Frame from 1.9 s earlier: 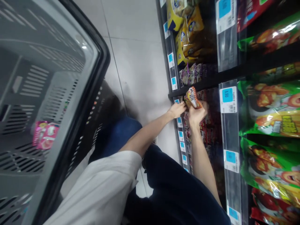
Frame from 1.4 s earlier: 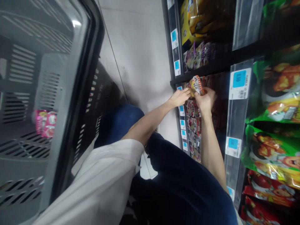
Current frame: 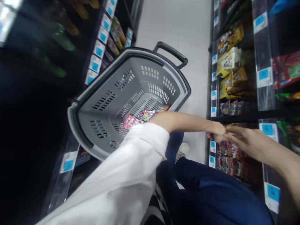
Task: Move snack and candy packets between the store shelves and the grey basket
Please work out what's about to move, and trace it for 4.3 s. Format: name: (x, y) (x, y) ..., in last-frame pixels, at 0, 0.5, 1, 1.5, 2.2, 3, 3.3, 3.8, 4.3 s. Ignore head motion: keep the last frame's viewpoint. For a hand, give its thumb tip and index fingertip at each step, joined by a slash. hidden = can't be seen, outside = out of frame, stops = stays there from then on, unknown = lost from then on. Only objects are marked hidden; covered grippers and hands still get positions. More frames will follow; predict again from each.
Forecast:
orange QQ candy packet: (164, 109) (164, 109) (162, 107) (154, 92) (176, 101) (174, 107) (171, 106) (171, 107) (166, 99)

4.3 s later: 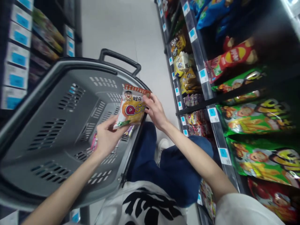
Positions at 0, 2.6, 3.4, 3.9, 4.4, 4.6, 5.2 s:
orange QQ candy packet: (132, 107) (202, 116) hidden hidden hidden hidden hidden
orange QQ candy packet: (132, 117) (132, 117) (132, 117) (132, 117) (131, 116) (131, 116) (118, 115)
left hand: (131, 126)/(128, 117) (146, 155)/(151, 148) (124, 130)/(130, 124) (132, 133)/(136, 128) unknown
right hand: (143, 96)/(143, 93) (201, 118)/(205, 120) (155, 138)/(155, 134) (150, 150)/(147, 148) (150, 145)/(149, 139) (150, 137)/(149, 132) (137, 125)/(138, 112)

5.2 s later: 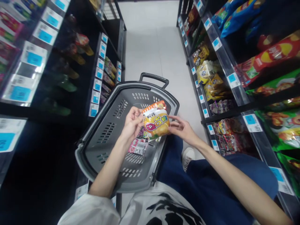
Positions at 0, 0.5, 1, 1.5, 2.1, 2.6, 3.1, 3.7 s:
orange QQ candy packet: (156, 121) (155, 123) (159, 122) (173, 120) (178, 120) (178, 126) (179, 130) (180, 128)
left hand: (145, 116)/(137, 114) (143, 112)/(135, 112) (148, 114)/(146, 113) (171, 138)/(168, 123) (172, 135)/(166, 122) (164, 143)/(166, 143) (163, 144)/(169, 146) (163, 138)/(157, 138)
right hand: (167, 129)/(167, 119) (162, 140)/(164, 126) (165, 136)/(167, 124) (178, 113)/(177, 109) (184, 110)/(184, 109) (187, 115)/(186, 119) (187, 119)/(185, 121) (186, 139)/(182, 120)

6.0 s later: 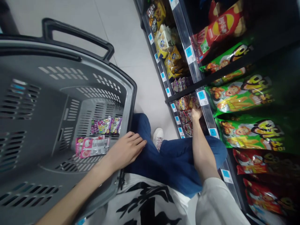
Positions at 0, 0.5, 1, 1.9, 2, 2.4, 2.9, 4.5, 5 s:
left hand: (144, 146)/(144, 145) (144, 146)/(144, 145) (144, 145)/(144, 144) (144, 146)/(143, 145) (143, 146)/(143, 145) (105, 116)/(110, 117) (117, 140)/(119, 138) unknown

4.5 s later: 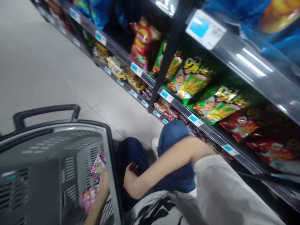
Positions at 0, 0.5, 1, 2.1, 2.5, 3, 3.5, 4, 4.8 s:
yellow pineapple QQ candy packet: hidden hidden (94, 163) (92, 155) (73, 151) (64, 146) (65, 147) (76, 152) outside
right hand: (139, 173)/(144, 163) (123, 171)/(121, 157) outside (64, 151)/(77, 148) (55, 146)/(72, 142) (44, 137)/(60, 135) (43, 136)/(58, 134) (37, 160)/(51, 159) (48, 142)/(67, 146)

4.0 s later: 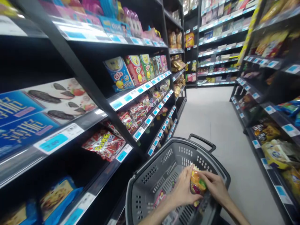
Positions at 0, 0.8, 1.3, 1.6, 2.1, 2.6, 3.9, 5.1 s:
yellow pineapple QQ candy packet: (198, 182) (188, 127) (165, 100) (161, 95) (156, 91) (157, 94) (156, 92) (156, 95)
left hand: (203, 203)/(194, 165) (192, 135)/(182, 115) (170, 106)/(160, 96) (167, 100)/(155, 92) (159, 93)/(153, 89) (163, 100)/(164, 97) (165, 94)/(165, 94) (157, 92)/(153, 94)
right hand: (199, 174)/(196, 175) (203, 167)/(203, 177) (203, 157)/(201, 159) (205, 152)/(203, 155) (206, 147)/(206, 151) (207, 144)/(207, 147) (208, 140)/(208, 145) (209, 140)/(209, 145)

